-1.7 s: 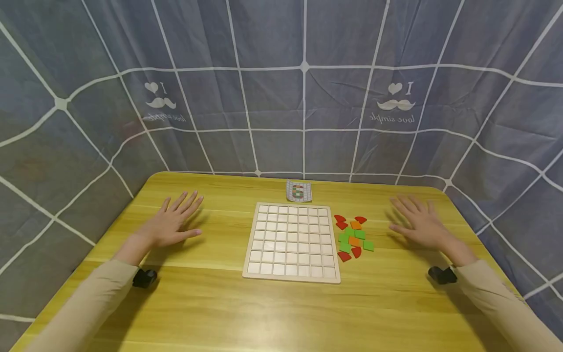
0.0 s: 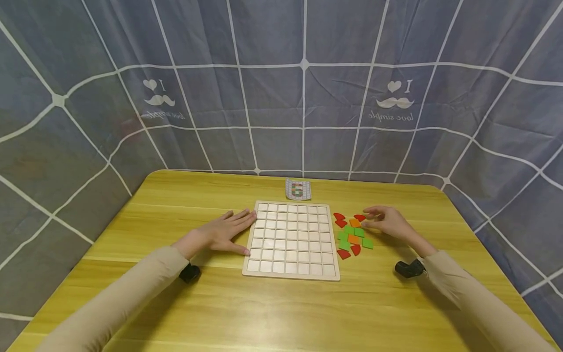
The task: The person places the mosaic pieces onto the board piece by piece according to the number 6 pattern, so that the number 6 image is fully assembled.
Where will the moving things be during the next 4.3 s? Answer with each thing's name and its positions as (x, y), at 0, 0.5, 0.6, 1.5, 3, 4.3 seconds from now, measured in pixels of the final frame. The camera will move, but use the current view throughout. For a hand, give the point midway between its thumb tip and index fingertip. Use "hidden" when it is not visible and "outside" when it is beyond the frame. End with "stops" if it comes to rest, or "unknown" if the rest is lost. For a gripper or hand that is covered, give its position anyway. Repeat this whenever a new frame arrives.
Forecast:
red quarter-circle tile: (360, 217) (360, 217) (360, 217) (358, 217) (361, 215) (327, 210)
right hand: (361, 218) (359, 218) (358, 218) (353, 217) (356, 218) (321, 214)

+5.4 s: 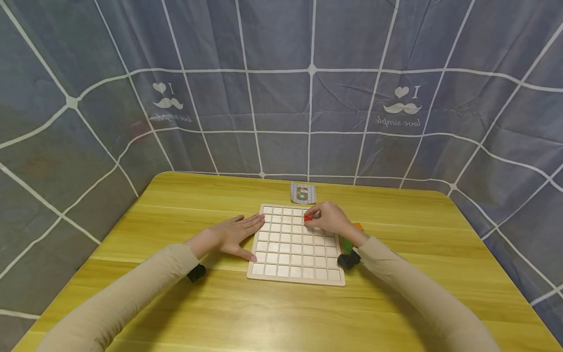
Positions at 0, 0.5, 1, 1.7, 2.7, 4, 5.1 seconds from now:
right hand: (302, 221) (301, 222) (302, 223) (305, 220) (347, 218) (356, 228) (355, 225)

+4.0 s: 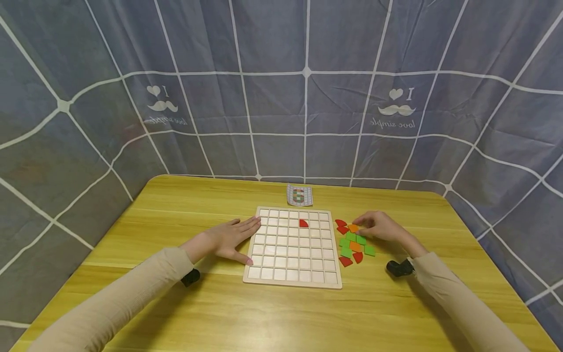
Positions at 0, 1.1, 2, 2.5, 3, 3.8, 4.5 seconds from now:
orange square tile: (354, 228) (352, 224) (332, 222) (316, 221) (304, 222) (295, 222) (294, 222)
right hand: (352, 229) (351, 227) (332, 223) (315, 223) (303, 223) (293, 223) (292, 224)

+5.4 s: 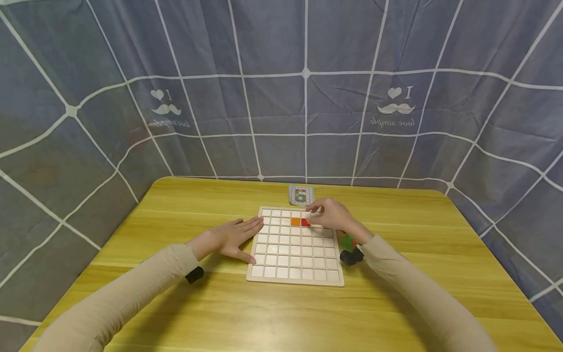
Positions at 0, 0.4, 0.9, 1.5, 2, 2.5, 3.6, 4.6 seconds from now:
red quarter-circle tile: hidden hidden hidden (342, 220) (341, 221) (340, 221) (340, 219) (314, 217)
right hand: (304, 216) (320, 215) (335, 216) (339, 220) (336, 222) (336, 222) (338, 221) (313, 219)

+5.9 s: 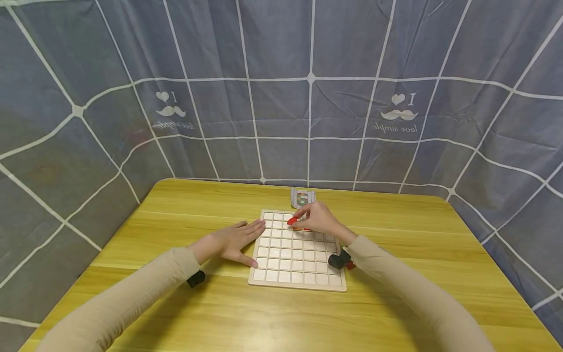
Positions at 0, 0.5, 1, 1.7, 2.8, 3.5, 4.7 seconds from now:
right hand: (290, 223) (288, 224) (285, 225) (286, 225) (303, 218) (336, 219) (361, 241)

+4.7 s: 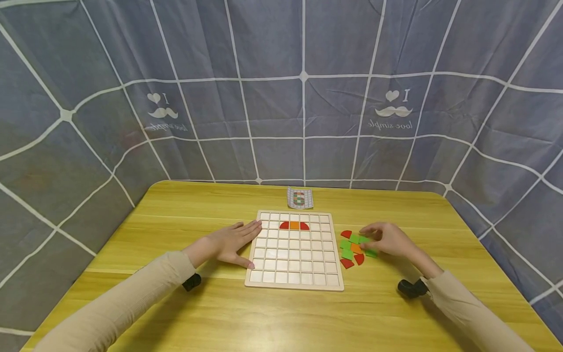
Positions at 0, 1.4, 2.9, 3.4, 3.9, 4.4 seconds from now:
green square tile: (363, 241) (364, 240) (345, 225) (325, 222) (305, 223) (291, 227)
right hand: (357, 240) (362, 243) (345, 227) (324, 225) (304, 226) (290, 229)

